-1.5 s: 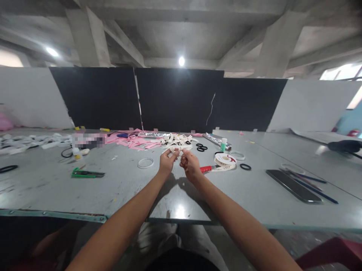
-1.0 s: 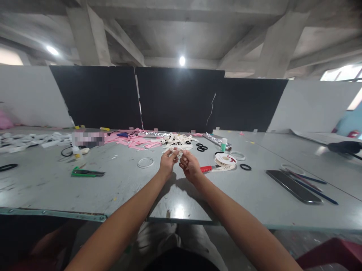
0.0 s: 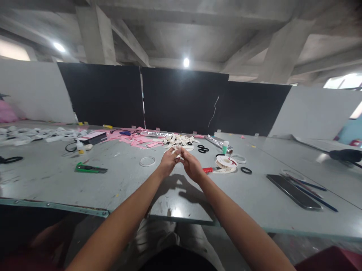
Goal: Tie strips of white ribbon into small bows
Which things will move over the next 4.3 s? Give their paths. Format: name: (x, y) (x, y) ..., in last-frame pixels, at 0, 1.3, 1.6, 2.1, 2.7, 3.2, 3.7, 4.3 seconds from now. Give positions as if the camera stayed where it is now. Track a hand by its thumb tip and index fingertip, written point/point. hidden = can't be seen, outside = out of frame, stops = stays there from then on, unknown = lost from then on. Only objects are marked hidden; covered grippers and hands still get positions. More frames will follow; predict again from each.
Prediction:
white ribbon bow: (179, 156) (183, 154) (184, 151) (184, 148) (183, 150) (182, 150) (185, 147) (185, 150)
left hand: (182, 149)/(181, 149) (184, 152)/(183, 154) (183, 152)/(184, 149) (183, 151)/(183, 146) (185, 157)/(186, 145) (185, 151)/(185, 146) (182, 149)/(182, 142) (186, 150)/(188, 147)
right hand: (184, 152)/(178, 146) (182, 151)/(180, 147) (186, 150)/(182, 147) (188, 150)/(185, 146) (187, 149)/(185, 153) (183, 151)/(181, 148) (188, 150)/(187, 139) (185, 153)/(182, 146)

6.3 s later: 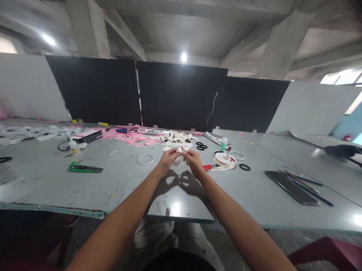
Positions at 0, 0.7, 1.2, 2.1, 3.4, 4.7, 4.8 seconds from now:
white ribbon bow: (180, 154) (172, 154) (177, 152) (182, 155) stops
left hand: (182, 152)/(182, 151) (172, 148)/(170, 148) (181, 153)/(180, 147) (182, 157)/(180, 152) (183, 154)/(180, 154) (180, 152)/(179, 154) (180, 152)/(178, 151)
right hand: (183, 152)/(179, 149) (174, 165)/(170, 159) (182, 153)/(181, 157) (184, 151)/(185, 157) (181, 154)/(185, 157) (182, 154)/(182, 154) (181, 154)/(182, 154)

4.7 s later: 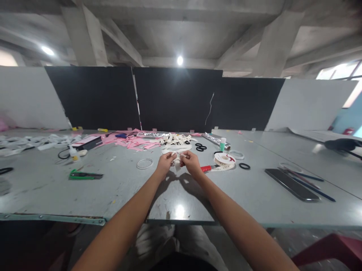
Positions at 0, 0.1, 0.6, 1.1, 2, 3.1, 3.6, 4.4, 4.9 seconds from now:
left hand: (178, 154)/(178, 156) (179, 154)/(177, 153) (180, 155)/(178, 159) (181, 162)/(184, 155) (178, 153)/(177, 154) (182, 156)/(178, 157) stops

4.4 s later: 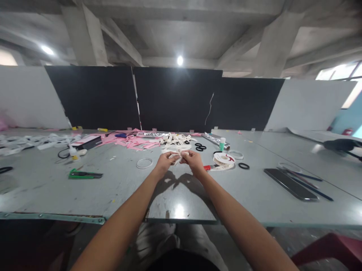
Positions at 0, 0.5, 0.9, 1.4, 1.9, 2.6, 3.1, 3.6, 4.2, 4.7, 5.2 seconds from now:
white ribbon bow: (179, 157) (179, 158) (179, 156) (177, 155) (175, 156) (174, 158) (173, 163) (173, 175) stops
left hand: (181, 156)/(179, 156) (181, 156)/(179, 158) (182, 158)/(182, 154) (179, 156)/(176, 156) (181, 157)/(177, 157) (172, 153)/(177, 150) (175, 157)/(180, 153) (168, 154)/(170, 152) (173, 161)/(173, 161) (172, 172)/(173, 171) (171, 174)/(170, 174)
right hand: (181, 153)/(181, 153) (181, 153)/(181, 154) (181, 153)/(180, 153) (178, 155)/(180, 155) (177, 157)/(178, 158) (185, 150)/(179, 156) (174, 160)/(174, 163) (180, 163)/(174, 162) (177, 171)/(176, 172) (178, 174)/(174, 167) (176, 174)/(173, 172)

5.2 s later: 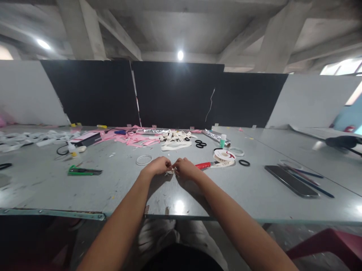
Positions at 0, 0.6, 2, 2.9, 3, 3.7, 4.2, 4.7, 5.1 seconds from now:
white ribbon bow: (172, 170) (172, 173) (169, 174) (169, 174) (169, 174) (166, 175) (165, 174) (165, 165) (177, 157)
thin white tape ring: (144, 160) (144, 160) (165, 152) (165, 152) (164, 152) (151, 159) stops
left hand: (170, 171)/(170, 171) (168, 181)/(172, 180) (169, 161)/(167, 162) (170, 158)/(170, 163) (167, 156)/(168, 163) (165, 173)/(164, 170) (163, 169)/(164, 168) (162, 162)/(161, 163) (178, 154)/(177, 154)
right hand: (176, 171)/(172, 169) (177, 167)/(170, 167) (170, 157)/(171, 153) (171, 155)/(170, 158) (175, 152)/(174, 155) (173, 161)/(171, 157) (173, 157)/(174, 154) (174, 157)/(171, 154) (180, 153)/(182, 150)

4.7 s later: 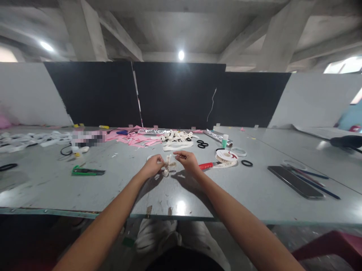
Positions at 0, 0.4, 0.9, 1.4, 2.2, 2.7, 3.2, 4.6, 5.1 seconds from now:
white ribbon bow: (167, 166) (180, 158) (179, 160) (177, 159) stops
left hand: (165, 163)/(163, 163) (180, 155)/(179, 154) (183, 158)/(183, 158) (182, 157)/(182, 159) (183, 159)/(183, 161) (180, 155)/(180, 156) (179, 154)/(180, 158) (180, 157)/(179, 160) (179, 153)/(179, 157)
right hand: (176, 157)/(173, 154) (182, 153)/(184, 150) (183, 154)/(183, 152) (183, 156)/(181, 153) (183, 158)/(181, 154) (185, 153)/(184, 150) (180, 155)/(180, 159) (180, 157)/(181, 161) (180, 154)/(180, 158)

